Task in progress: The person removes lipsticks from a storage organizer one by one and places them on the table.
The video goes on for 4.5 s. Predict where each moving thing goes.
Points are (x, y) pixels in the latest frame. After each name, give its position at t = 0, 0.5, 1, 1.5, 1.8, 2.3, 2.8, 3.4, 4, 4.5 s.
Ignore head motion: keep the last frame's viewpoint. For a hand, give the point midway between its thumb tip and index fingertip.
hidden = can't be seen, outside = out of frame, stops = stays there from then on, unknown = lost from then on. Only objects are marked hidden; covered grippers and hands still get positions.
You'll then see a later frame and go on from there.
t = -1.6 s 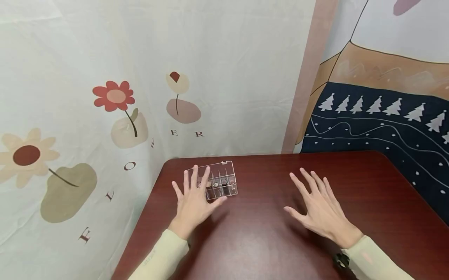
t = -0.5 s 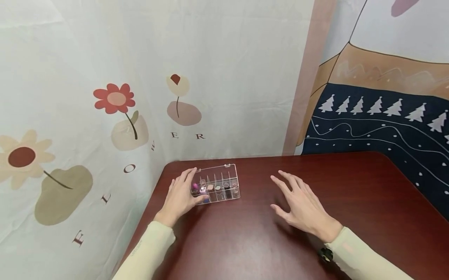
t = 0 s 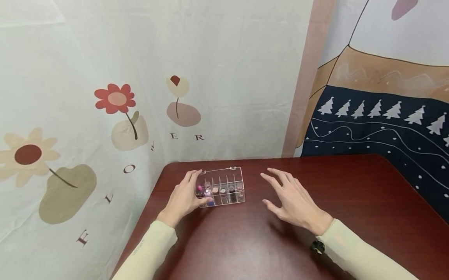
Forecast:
clear plastic lipstick organizer: (220, 187) (229, 192) (240, 197) (248, 201) (253, 202) (261, 205) (265, 206) stops
clear-capped gold lipstick: hidden hidden hidden (234, 197) (239, 198) (247, 202) (251, 202) stops
bright pink lipstick: (200, 189) (209, 193) (218, 197) (225, 199) (230, 200) (239, 204) (243, 204) stops
clear-capped rose gold lipstick: (240, 194) (250, 198) (261, 205) hidden hidden hidden hidden hidden hidden hidden
left hand: (201, 185) (209, 189) (220, 193) (227, 197) (232, 198) (238, 202) (242, 202) stops
right hand: (257, 188) (245, 186) (241, 190) (249, 196) (255, 196) (263, 200) (268, 201) (262, 193) (250, 199) (247, 205)

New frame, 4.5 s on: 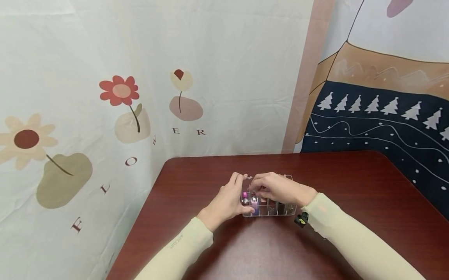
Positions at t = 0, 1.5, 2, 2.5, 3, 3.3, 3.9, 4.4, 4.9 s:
clear-capped gold lipstick: (255, 192) (256, 188) (265, 180) (275, 171) (289, 167) (296, 164) (305, 165) (310, 171) (310, 176)
right hand: (247, 195) (249, 187) (259, 176) (271, 169) (283, 163) (291, 160) (300, 159) (305, 165) (305, 170)

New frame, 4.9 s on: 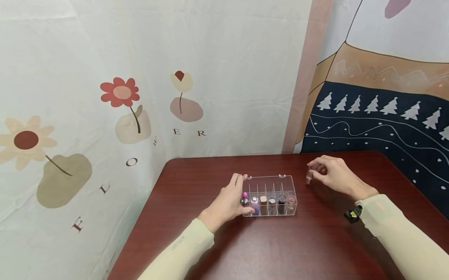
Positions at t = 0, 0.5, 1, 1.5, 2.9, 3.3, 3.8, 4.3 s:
right hand: (304, 171) (303, 175) (302, 176) (299, 171) (262, 183) (249, 188) (240, 195) (238, 197)

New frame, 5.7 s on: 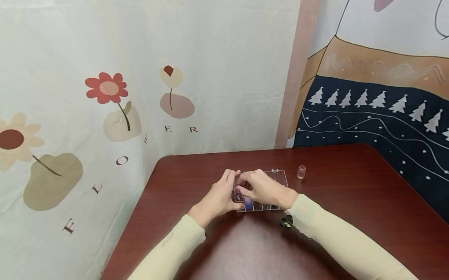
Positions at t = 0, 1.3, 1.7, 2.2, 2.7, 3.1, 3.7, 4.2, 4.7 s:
bright pink lipstick: (239, 190) (243, 183) (247, 181) (252, 178) (259, 176) (268, 172) (282, 168) (295, 162) (307, 159)
right hand: (232, 190) (236, 177) (241, 175) (247, 173) (254, 171) (263, 169) (279, 163) (290, 159) (306, 153)

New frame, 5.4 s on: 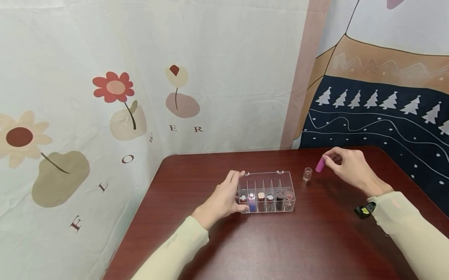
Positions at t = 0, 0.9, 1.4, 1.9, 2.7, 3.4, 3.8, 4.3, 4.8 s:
bright pink lipstick: (321, 164) (316, 175) stops
right hand: (319, 159) (313, 170) (311, 172) (311, 167) (284, 190) (282, 198) (280, 199) (280, 198) (282, 192)

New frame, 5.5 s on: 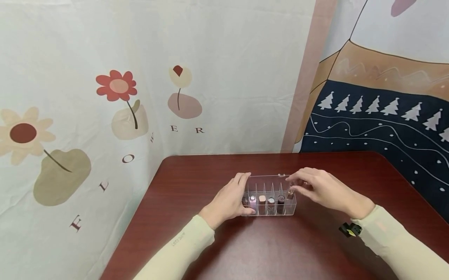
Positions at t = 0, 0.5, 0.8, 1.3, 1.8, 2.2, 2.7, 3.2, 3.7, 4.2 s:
clear-capped rose gold lipstick: (291, 192) (293, 187) (298, 183) (307, 180) (317, 179) (324, 179) (327, 180) stops
right hand: (284, 187) (289, 182) (293, 179) (303, 175) (313, 174) (320, 174) stops

